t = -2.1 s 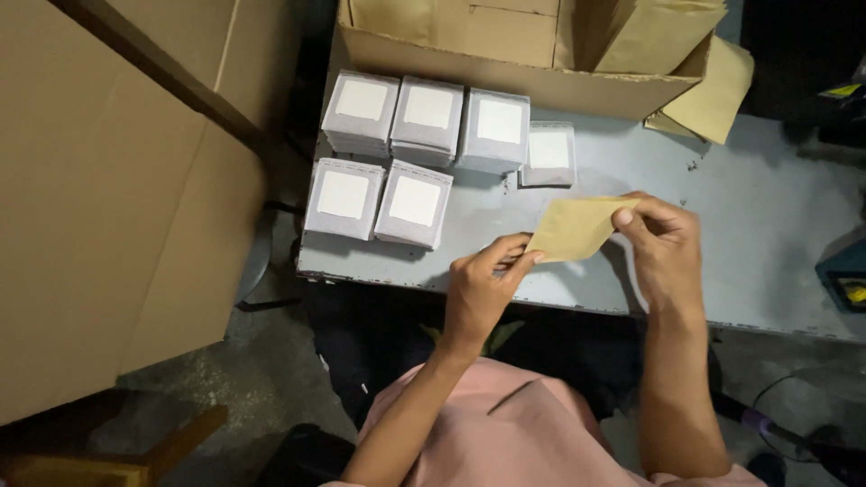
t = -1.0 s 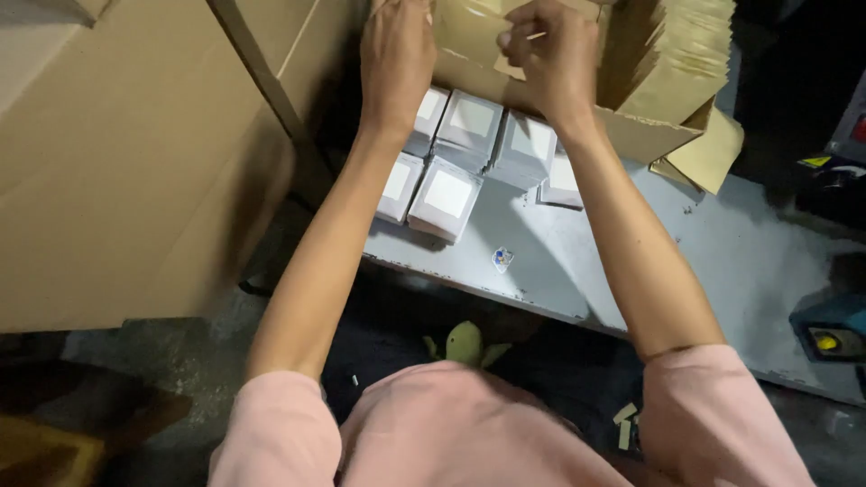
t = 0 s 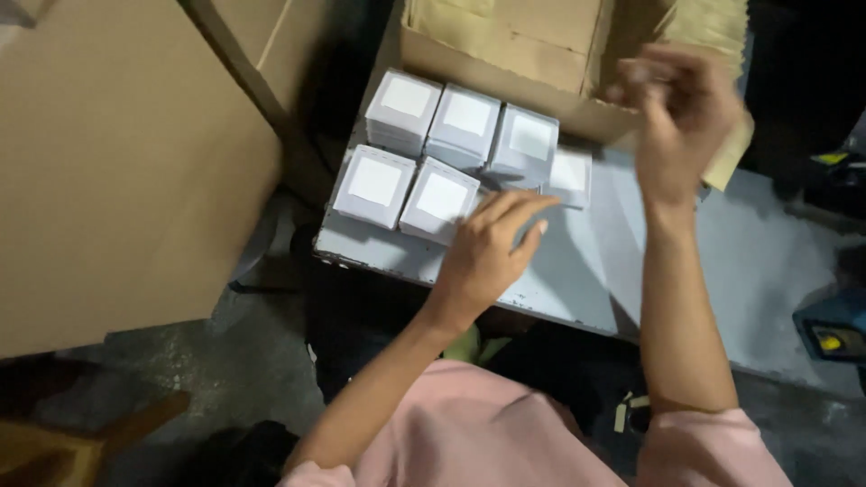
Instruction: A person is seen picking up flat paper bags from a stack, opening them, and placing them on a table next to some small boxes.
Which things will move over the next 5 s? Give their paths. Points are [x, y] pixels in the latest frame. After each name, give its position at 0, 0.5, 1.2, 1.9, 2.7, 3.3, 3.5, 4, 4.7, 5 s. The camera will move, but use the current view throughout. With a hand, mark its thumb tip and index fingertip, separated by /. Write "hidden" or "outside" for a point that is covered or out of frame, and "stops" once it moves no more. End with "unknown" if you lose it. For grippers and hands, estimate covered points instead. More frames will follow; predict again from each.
tan paper bag: [723, 145] [723, 145] [723, 145] [725, 136] [565, 223] [564, 233] [566, 256] [565, 247] [607, 237] [582, 244]
left hand: [538, 223]/[555, 197] [539, 236]/[548, 216] [540, 232]/[548, 215] [539, 236]/[545, 214] [540, 230]/[535, 213] [539, 229]/[537, 222] [527, 224]/[554, 217] [547, 241]/[552, 225] [564, 256]/[544, 221] [556, 252]/[544, 246]
right hand: [659, 85]/[650, 64] [713, 172]/[719, 149] [699, 171]/[699, 153] [716, 173]/[709, 156] [598, 230]/[618, 206] [613, 232]/[613, 223] [612, 232]/[615, 240] [620, 239]/[624, 227] [588, 248]/[625, 225] [598, 245]/[606, 230]

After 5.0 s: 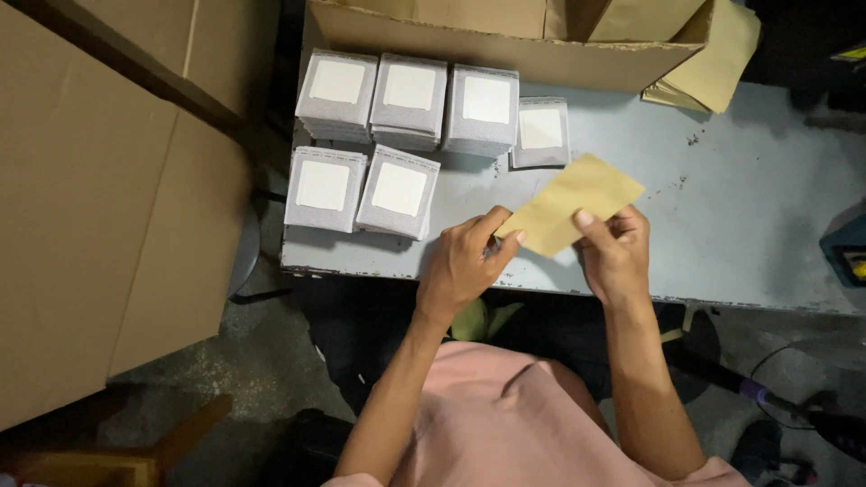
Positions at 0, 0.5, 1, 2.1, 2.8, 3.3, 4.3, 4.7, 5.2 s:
tan paper bag: [570, 204] [546, 203] [542, 209] [546, 212] [552, 216] [546, 215] [555, 218] [550, 219] [554, 231]
left hand: [523, 238]/[510, 232] [507, 218]/[495, 227] [504, 214]/[490, 218] [507, 216]/[499, 212] [513, 223]/[504, 214] [516, 229]/[509, 224] [523, 231]/[519, 224] [520, 230]/[515, 224] [515, 228]/[519, 229]
right hand: [575, 214]/[583, 196] [589, 207]/[597, 206] [583, 216]/[606, 186] [580, 215]/[588, 211] [579, 223]/[597, 213] [576, 225]/[582, 221] [586, 215]/[586, 214] [585, 218]/[588, 214] [597, 214]/[587, 224]

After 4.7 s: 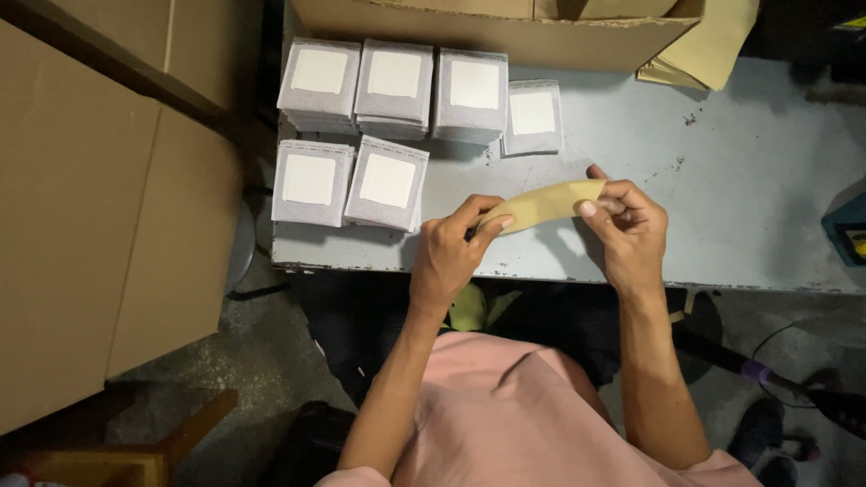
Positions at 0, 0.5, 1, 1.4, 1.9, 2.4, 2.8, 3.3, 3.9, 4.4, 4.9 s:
tan paper bag: [541, 206] [546, 218] [567, 200] [555, 212] [575, 195] [560, 219] [570, 218] [576, 223] [531, 210] [480, 213] [470, 222]
left hand: [510, 218]/[505, 212] [505, 217]/[510, 218] [516, 220]/[512, 217] [500, 210]/[500, 231] [517, 228]/[509, 207] [511, 226]/[518, 216] [512, 225]/[523, 223] [526, 227]/[525, 212] [572, 277]/[525, 155] [529, 271]/[433, 160] [516, 276]/[445, 171]
right hand: [578, 203]/[582, 199] [590, 198]/[581, 210] [628, 179]/[603, 194] [614, 185]/[595, 204] [636, 182]/[613, 196] [598, 212]/[580, 214] [630, 203]/[595, 202] [634, 218]/[607, 217] [538, 289]/[547, 250] [599, 176]/[602, 172] [519, 151]/[572, 117]

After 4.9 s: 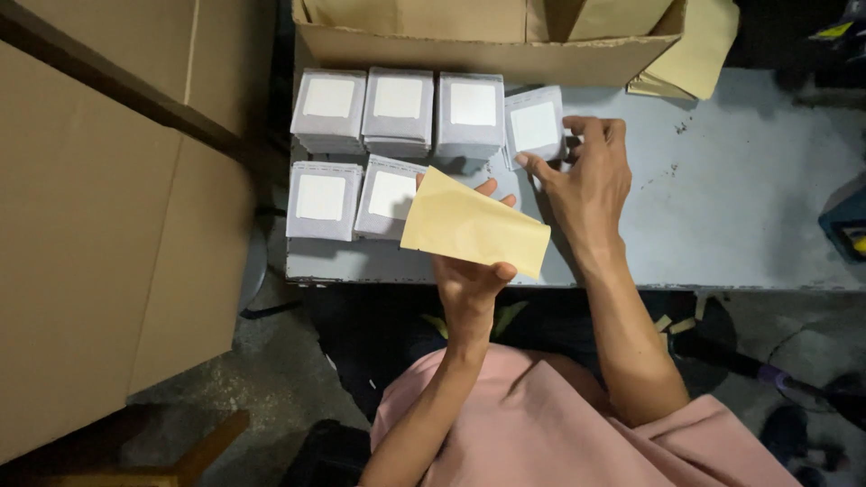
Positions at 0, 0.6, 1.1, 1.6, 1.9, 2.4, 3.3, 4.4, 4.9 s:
tan paper bag: [474, 226] [524, 218] [516, 214] [522, 218] [526, 217] [572, 210] [566, 179] outside [361, 9]
white sachet with square patch: [534, 126] [629, 155] [609, 231] [592, 234] hidden hidden hidden hidden hidden
left hand: [519, 273]/[448, 181] [513, 219]/[511, 193] [494, 211]/[504, 193] [540, 217]/[494, 197] [551, 215]/[496, 197] [554, 225]/[517, 198] [511, 214]/[527, 218] [404, 209]/[407, 191] [287, 49]/outside
right hand: [517, 161]/[566, 127] [638, 169]/[668, 151] [617, 235]/[638, 231] [578, 232]/[590, 220] [571, 245]/[591, 206] [594, 207]/[604, 193] [586, 196]/[595, 171] [536, 11]/[584, 39] [385, 26]/[402, 22]

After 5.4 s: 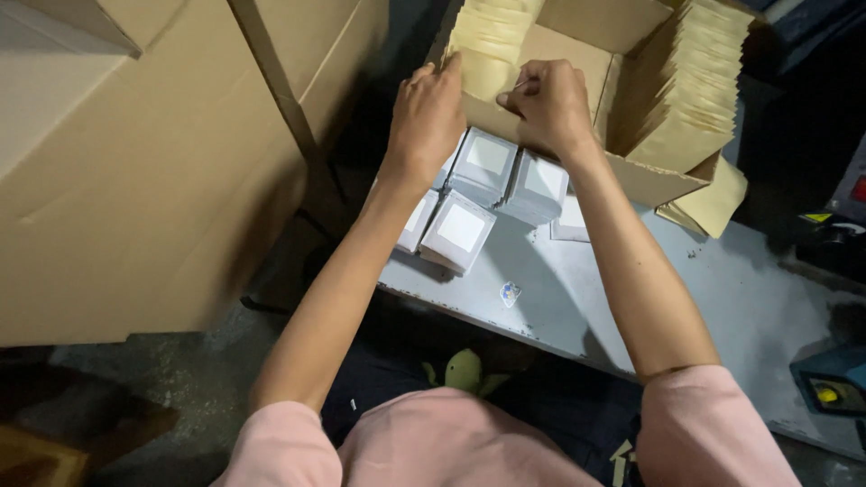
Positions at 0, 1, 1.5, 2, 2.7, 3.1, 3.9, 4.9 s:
tan paper bag: [716, 200] [716, 200] [716, 200] [724, 179] [802, 185] [588, 264] [611, 273] [601, 271]
left hand: [441, 99]/[461, 68] [556, 269]/[568, 257] [557, 268]/[566, 257] [555, 271]/[564, 259] [556, 272]/[565, 258] [565, 266]/[550, 241] [571, 248]/[570, 244] [578, 275]/[553, 221]
right hand: [506, 100]/[521, 105] [716, 204]/[718, 188] [694, 214]/[692, 195] [705, 211]/[699, 198] [806, 222]/[818, 218] [613, 275]/[631, 253] [616, 281]/[625, 276] [614, 288]/[625, 286]

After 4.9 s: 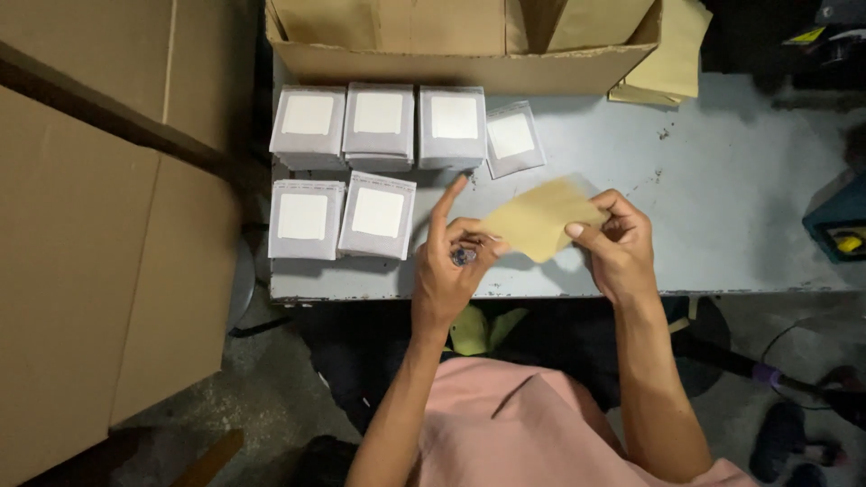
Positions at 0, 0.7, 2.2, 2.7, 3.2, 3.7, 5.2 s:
left hand: [506, 243]/[464, 182] [514, 252]/[496, 250] [472, 221]/[476, 218] [478, 222]/[480, 217] [480, 223]/[484, 216] [501, 236]/[497, 216] [501, 240]/[498, 233]
right hand: [567, 224]/[580, 216] [557, 227]/[575, 219] [567, 205]/[575, 203] [562, 210]/[570, 202] [575, 210]/[567, 215] [583, 200]/[567, 212] [626, 191]/[591, 200]

